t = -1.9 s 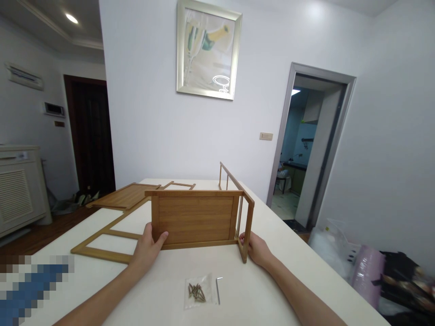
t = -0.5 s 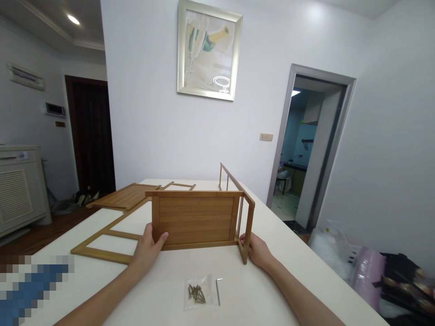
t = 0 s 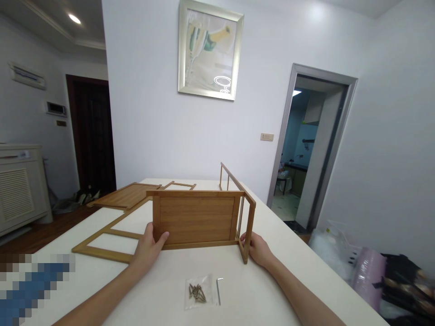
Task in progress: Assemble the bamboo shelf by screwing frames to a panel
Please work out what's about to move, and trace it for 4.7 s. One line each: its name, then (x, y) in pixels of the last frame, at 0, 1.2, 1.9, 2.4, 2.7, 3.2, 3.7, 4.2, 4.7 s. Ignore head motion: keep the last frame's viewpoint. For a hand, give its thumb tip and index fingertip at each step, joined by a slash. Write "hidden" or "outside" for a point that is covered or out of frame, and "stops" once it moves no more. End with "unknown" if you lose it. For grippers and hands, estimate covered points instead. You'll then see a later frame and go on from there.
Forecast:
right hand: (245, 242)/(242, 240) (245, 243)/(242, 241) (246, 244)/(242, 241) (245, 241)/(242, 240) (244, 240)/(241, 241) (243, 242)/(241, 239) (243, 241)/(240, 240) (244, 242)/(241, 239) (257, 226)/(249, 231)

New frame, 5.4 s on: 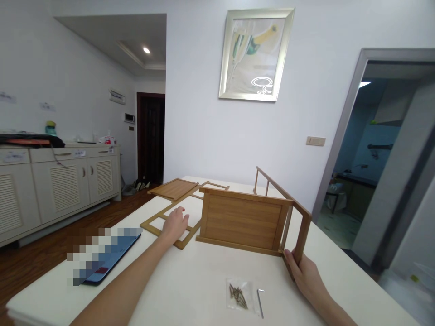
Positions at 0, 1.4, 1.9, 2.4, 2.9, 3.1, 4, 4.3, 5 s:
bamboo ladder-style side frame: (185, 208) (188, 210) (190, 209) (198, 203) (209, 202) (210, 202) (216, 204) (220, 208) (218, 202)
bamboo ladder-style side frame: (287, 217) (295, 217) (296, 218) (297, 217) (296, 218) (297, 219) (298, 216) (300, 216) (301, 220)
left hand: (186, 214)/(185, 211) (164, 222)/(165, 218) (164, 212)/(164, 205) (182, 198)/(176, 193) (205, 229)/(206, 223) (202, 234)/(204, 228) (200, 243)/(201, 242) (203, 247)/(204, 244) (207, 241)/(205, 241)
right hand: (286, 249)/(288, 261) (294, 248)/(297, 260) (296, 248)/(299, 261) (297, 248)/(300, 261) (296, 247)/(300, 260) (297, 247)/(300, 261) (299, 247)/(298, 258) (300, 247)/(299, 257) (299, 252)/(304, 267)

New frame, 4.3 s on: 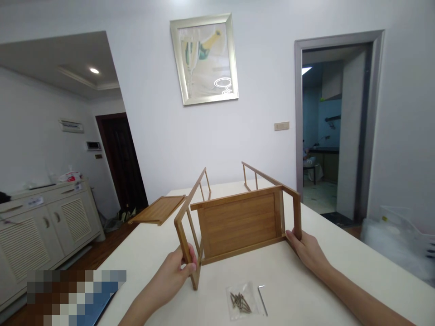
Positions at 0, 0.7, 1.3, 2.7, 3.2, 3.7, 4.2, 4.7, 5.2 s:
bamboo ladder-style side frame: (193, 221) (191, 215) (191, 216) (189, 216) (188, 216) (189, 218) (190, 211) (187, 215) (185, 217)
bamboo ladder-style side frame: (280, 199) (281, 203) (287, 206) (287, 208) (283, 206) stops
left hand: (194, 264)/(195, 260) (198, 255)/(196, 256) (196, 254)/(196, 252) (191, 255)/(191, 258) (193, 256)/(193, 257) (195, 249)/(194, 247) (194, 249)/(196, 252) (188, 243)/(191, 247) (189, 244)/(192, 249)
right hand: (287, 229)/(289, 238) (287, 234)/(295, 246) (294, 243)/(301, 254) (300, 239)/(309, 241) (276, 264)/(277, 262) (216, 199)/(210, 196) (192, 227)/(180, 212) (190, 190)/(186, 185) (195, 198)/(185, 194)

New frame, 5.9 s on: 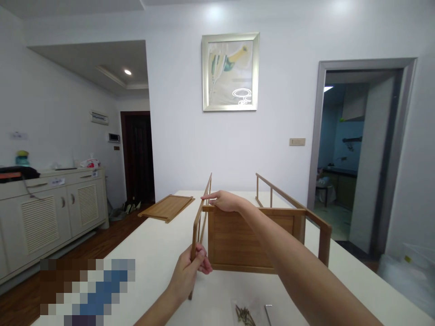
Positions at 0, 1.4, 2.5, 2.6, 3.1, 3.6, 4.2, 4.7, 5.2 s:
bamboo ladder-style side frame: (202, 221) (201, 226) (198, 232) (198, 232) (198, 231) (199, 230) (200, 221) stops
left hand: (205, 248)/(205, 253) (248, 312)/(253, 313) (246, 312)/(245, 312) (247, 313)/(245, 311) (248, 309)/(247, 307) (240, 287)/(248, 286) (219, 265)/(228, 258) (185, 206)/(183, 203) (192, 210)/(190, 206)

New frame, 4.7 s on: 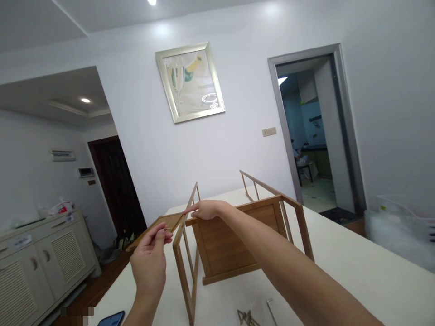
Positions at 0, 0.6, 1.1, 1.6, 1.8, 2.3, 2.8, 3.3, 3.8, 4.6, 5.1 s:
bamboo ladder-style side frame: (187, 237) (188, 238) (188, 238) (187, 240) (187, 238) (178, 246) (172, 254) stops
bamboo shelf panel: (240, 240) (240, 240) (240, 240) (240, 240) (242, 241) (238, 241) (229, 241) (233, 243) stops
small metal screw: (165, 230) (175, 228) (177, 226) hidden hidden hidden hidden hidden (179, 224) stops
left hand: (163, 227)/(162, 223) (175, 228)/(173, 224) (178, 227)/(176, 222) (180, 226)/(186, 223) (180, 224)/(187, 223) (172, 225)/(181, 223) stops

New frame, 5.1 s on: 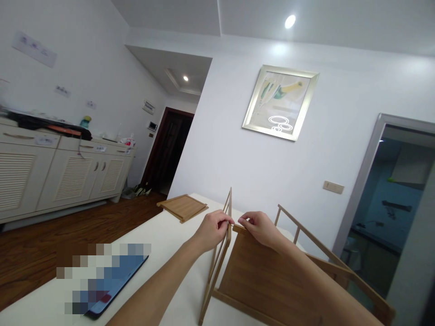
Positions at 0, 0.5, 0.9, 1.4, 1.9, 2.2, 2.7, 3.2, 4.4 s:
bamboo ladder-style side frame: (221, 249) (221, 249) (221, 249) (222, 246) (225, 243) (227, 240) (229, 242) (228, 245) (233, 248)
bamboo shelf panel: (280, 287) (280, 286) (279, 285) (279, 286) (283, 287) (292, 290) stops
left hand: (227, 221)/(237, 223) (226, 220)/(236, 223) (226, 220)/(235, 223) (225, 222)/(232, 221) (229, 221)/(229, 220) (230, 222)/(229, 221) (229, 221)/(228, 221) (228, 224)/(227, 221) (235, 228)/(236, 224)
right hand: (240, 217)/(239, 225) (239, 217)/(239, 225) (238, 217)/(238, 225) (238, 217)/(238, 225) (247, 222)/(248, 229) (254, 245)/(252, 234) (280, 305)/(274, 289) (293, 309)/(289, 295) (370, 297)/(358, 305)

